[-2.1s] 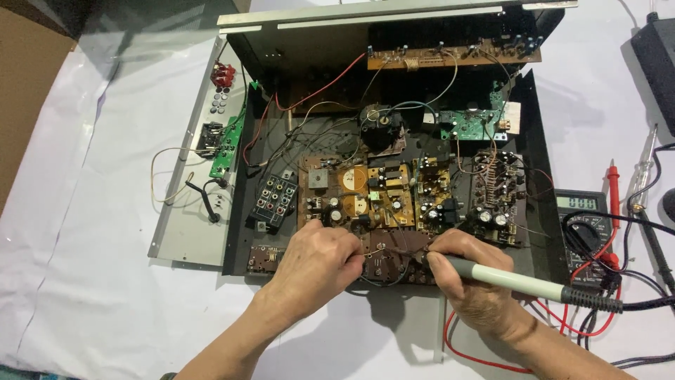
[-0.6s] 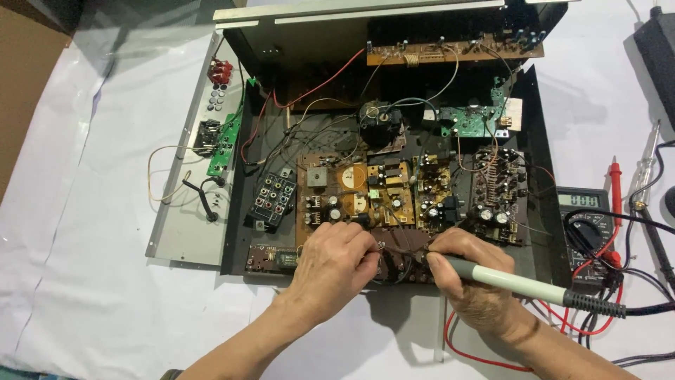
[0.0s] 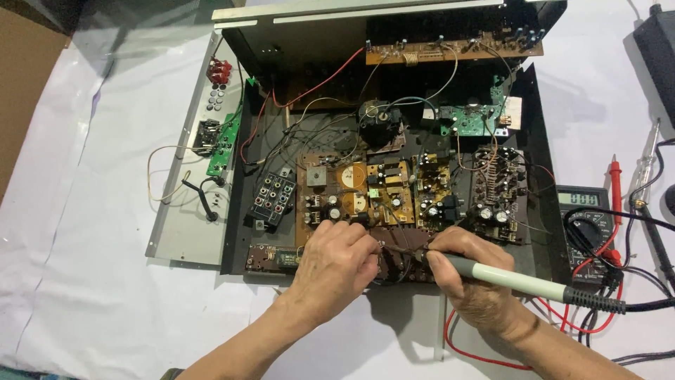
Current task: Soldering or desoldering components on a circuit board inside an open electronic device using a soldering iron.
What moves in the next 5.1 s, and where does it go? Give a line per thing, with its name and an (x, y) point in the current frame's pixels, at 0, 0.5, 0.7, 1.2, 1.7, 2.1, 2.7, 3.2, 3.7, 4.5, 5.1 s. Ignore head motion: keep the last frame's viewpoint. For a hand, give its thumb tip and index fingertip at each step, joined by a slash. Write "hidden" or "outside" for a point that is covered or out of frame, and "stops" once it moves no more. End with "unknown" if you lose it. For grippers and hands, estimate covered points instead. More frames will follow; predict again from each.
white and gray soldering iron: (508, 279) (493, 306) (487, 315) (510, 268) (508, 266) (511, 267) (508, 273) (500, 292) (502, 285) stops
left hand: (368, 251)/(369, 254) (375, 248)/(374, 241) (373, 247)/(371, 247) stops
right hand: (432, 252)/(433, 258) (426, 266)/(427, 276) (421, 272)/(420, 282) (441, 251)/(438, 248) (440, 250)/(435, 248) (443, 249)/(438, 247) (436, 251)/(435, 251) (426, 259)/(429, 267) (427, 256)/(430, 265) (430, 255)/(433, 254) (430, 257)/(435, 255)

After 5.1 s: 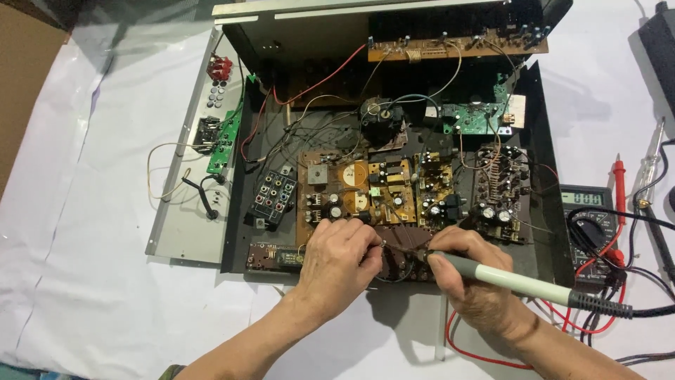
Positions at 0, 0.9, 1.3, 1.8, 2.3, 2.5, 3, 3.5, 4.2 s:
white and gray soldering iron: (507, 281) (510, 271) (518, 258) (514, 255) (503, 288) (495, 308) (510, 264) (508, 282) (512, 272)
right hand: (433, 255)/(438, 254) (436, 251)/(440, 247) (447, 244)/(439, 241) (446, 243)/(438, 239) (427, 263)/(427, 264) (423, 273)/(424, 266) (437, 248)/(437, 251) (432, 257)/(432, 256) (438, 254)/(437, 251)

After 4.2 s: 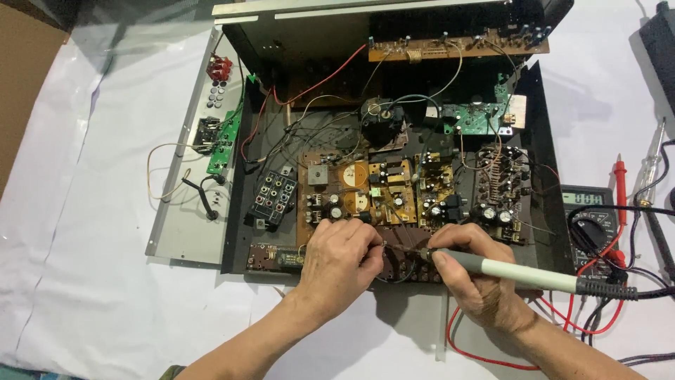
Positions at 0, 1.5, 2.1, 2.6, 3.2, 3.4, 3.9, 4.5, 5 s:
white and gray soldering iron: (513, 272) (515, 256) (521, 254) (516, 272) (506, 298) (517, 260) (519, 259) (512, 280) (522, 259)
right hand: (439, 255)/(437, 252) (443, 243)/(438, 241) (451, 243)/(445, 240) (440, 256)/(438, 251) (433, 272)/(433, 274) (447, 246)/(438, 244) (449, 246)/(441, 242) (437, 259)/(434, 255) (451, 246)/(445, 244)

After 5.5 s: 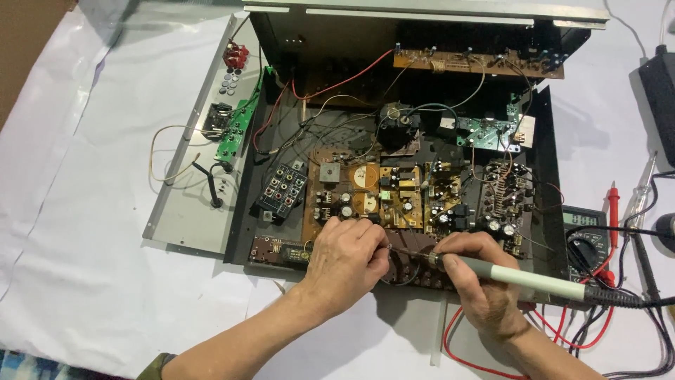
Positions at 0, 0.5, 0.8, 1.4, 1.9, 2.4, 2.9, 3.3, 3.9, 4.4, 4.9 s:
white and gray soldering iron: (519, 278) (519, 273) (512, 268) (511, 267) (511, 266) (509, 263) (501, 261) (499, 260) (499, 265) (503, 267) (503, 259)

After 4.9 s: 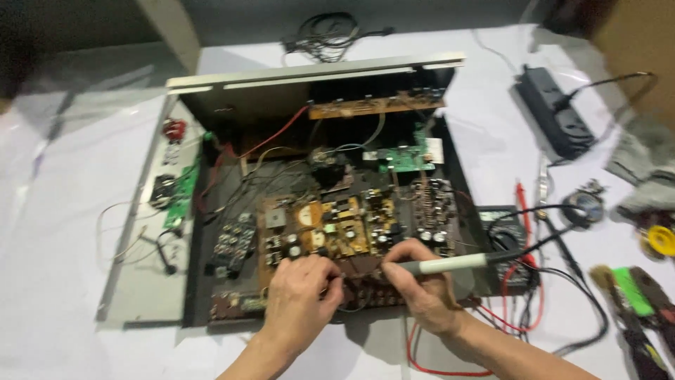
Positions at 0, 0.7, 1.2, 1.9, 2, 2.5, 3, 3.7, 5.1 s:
white and gray soldering iron: (438, 265) (448, 266) (449, 267) (444, 264) (444, 262) (444, 264) (443, 266) (443, 268) (443, 288)
right hand: (389, 264)/(388, 267) (397, 266)/(391, 265) (397, 267)/(393, 265) (393, 264)/(390, 267) (393, 262)/(390, 267) (393, 264)/(390, 265) (393, 264)/(389, 267) (391, 267)/(389, 270) (387, 280)/(387, 281)

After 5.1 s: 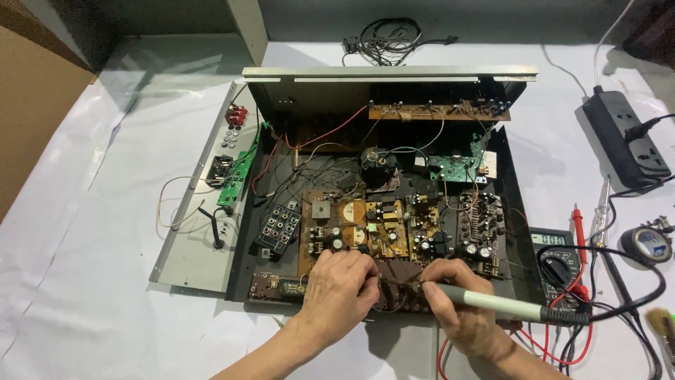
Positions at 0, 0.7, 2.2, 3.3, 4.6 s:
white and gray soldering iron: (486, 302) (486, 279) (503, 282) (494, 282) (497, 281)
right hand: (427, 285)/(427, 286) (433, 269)/(429, 271) (443, 269)/(436, 264) (437, 273)/(429, 270) (439, 271)/(431, 270)

